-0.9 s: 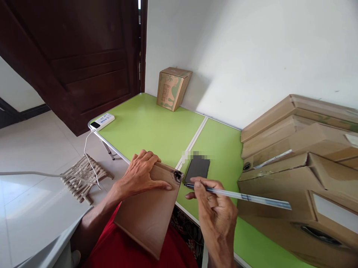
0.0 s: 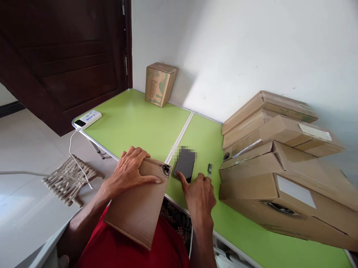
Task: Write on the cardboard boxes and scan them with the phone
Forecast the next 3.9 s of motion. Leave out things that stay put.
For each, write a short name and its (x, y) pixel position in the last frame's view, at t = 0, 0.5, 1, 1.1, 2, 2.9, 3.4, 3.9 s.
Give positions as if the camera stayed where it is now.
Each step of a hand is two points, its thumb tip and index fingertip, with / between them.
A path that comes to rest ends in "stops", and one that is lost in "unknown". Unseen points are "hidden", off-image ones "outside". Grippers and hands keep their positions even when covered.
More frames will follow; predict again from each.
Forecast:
smartphone: (185, 165) (181, 165) (188, 200) (173, 206) (192, 191) (189, 171) stops
plain cardboard box with corner hole: (139, 203) (136, 204) (138, 206) (133, 208) (137, 207) (137, 205) (134, 198) (134, 137)
left hand: (161, 182)/(150, 161) (161, 183)/(149, 163) (160, 185)/(151, 161) (154, 191)/(152, 160) (155, 199)/(152, 160) (155, 191)/(148, 153) (112, 180)/(126, 173) (91, 130)/(127, 131)
right hand: (182, 173)/(195, 178) (178, 171)/(183, 174) (185, 216)/(177, 206) (171, 226)/(162, 213) (188, 199)/(183, 197) (190, 177)/(195, 179) (156, 216)/(160, 191) (147, 151)/(153, 141)

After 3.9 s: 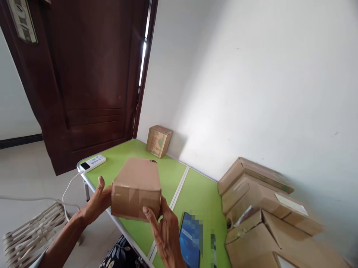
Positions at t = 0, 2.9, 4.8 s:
plain cardboard box with corner hole: (137, 188) (154, 144) (154, 144)
cardboard box with printed text and white label: (278, 261) (278, 261) (201, 263)
left hand: (102, 175)/(129, 179) (215, 222)/(201, 193) unknown
right hand: (146, 204)/(152, 194) outside outside

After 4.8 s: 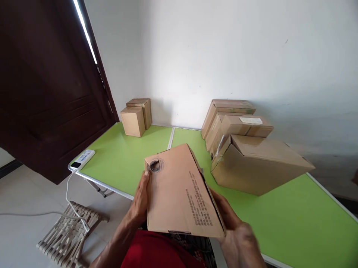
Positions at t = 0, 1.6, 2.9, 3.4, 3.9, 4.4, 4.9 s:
black and grey pen: hidden (198, 184) (162, 189) (167, 187) (154, 176) (207, 190) (192, 186)
cardboard box with printed text and white label: (182, 191) (155, 226) (163, 232) (163, 231) (163, 230) (159, 212) (158, 202)
right hand: (227, 211)/(205, 189) (194, 186)/(201, 188) (167, 196)/(166, 194) (174, 195)/(175, 203) (172, 186)/(171, 190) (216, 201)/(219, 206) (188, 188)/(200, 189)

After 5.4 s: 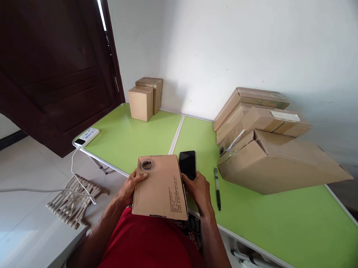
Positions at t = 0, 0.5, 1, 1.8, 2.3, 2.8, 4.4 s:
smartphone: (188, 165) (215, 169) (181, 169) (183, 173) (210, 160) (197, 163) (196, 164)
cardboard box with printed text and white label: (160, 186) (172, 175) (163, 173) (162, 173) (154, 166) (153, 165) (151, 124)
left hand: (148, 174)/(149, 170) (163, 162)/(160, 155) (166, 171)/(167, 154) (165, 171)/(167, 156) (142, 166)/(142, 161) (141, 164)/(141, 161) (145, 134)/(139, 131)
right hand: (181, 173)/(187, 175) (209, 180)/(204, 171) (176, 183)/(177, 167) (178, 186)/(176, 171) (208, 160)/(207, 163) (197, 164)/(201, 173) (152, 136)/(158, 128)

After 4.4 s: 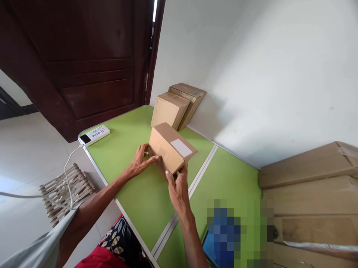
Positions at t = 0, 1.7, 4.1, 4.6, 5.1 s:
cardboard box with printed text and white label: (171, 150) (155, 124) stops
worn cardboard box with torn corner: outside outside outside outside (202, 259)
left hand: (158, 156)/(152, 146) (161, 150)/(162, 137) unknown

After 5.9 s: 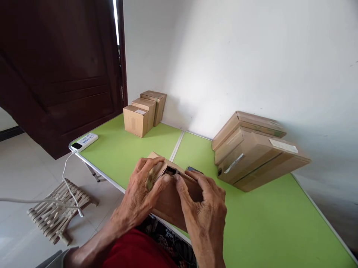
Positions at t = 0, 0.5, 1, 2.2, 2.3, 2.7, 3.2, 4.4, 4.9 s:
black and grey pen: (215, 211) (215, 211) (215, 211) (217, 188) (215, 187) (232, 191) (258, 197) (222, 219) hidden
smartphone: (194, 170) (194, 170) hidden hidden hidden hidden hidden (202, 180) (227, 207)
worn cardboard box with torn corner: (172, 194) (177, 194) (186, 185) (178, 182) (177, 182) (178, 183) (179, 179) (170, 174) (171, 173)
left hand: (166, 175)/(166, 162) (169, 174)/(172, 165) (175, 182)/(167, 150) (168, 184)/(164, 150) (167, 185)/(165, 150) (170, 184)/(164, 151) (166, 180)/(158, 150) (158, 174)/(151, 149) (159, 174)/(151, 149)
right hand: (179, 176)/(185, 173) (182, 176)/(187, 176) (215, 199)/(221, 211) (183, 169)/(180, 168) (180, 168)/(178, 168) (194, 169)/(191, 173) (242, 180)/(235, 183) (188, 190)/(197, 192) (216, 213)/(217, 209)

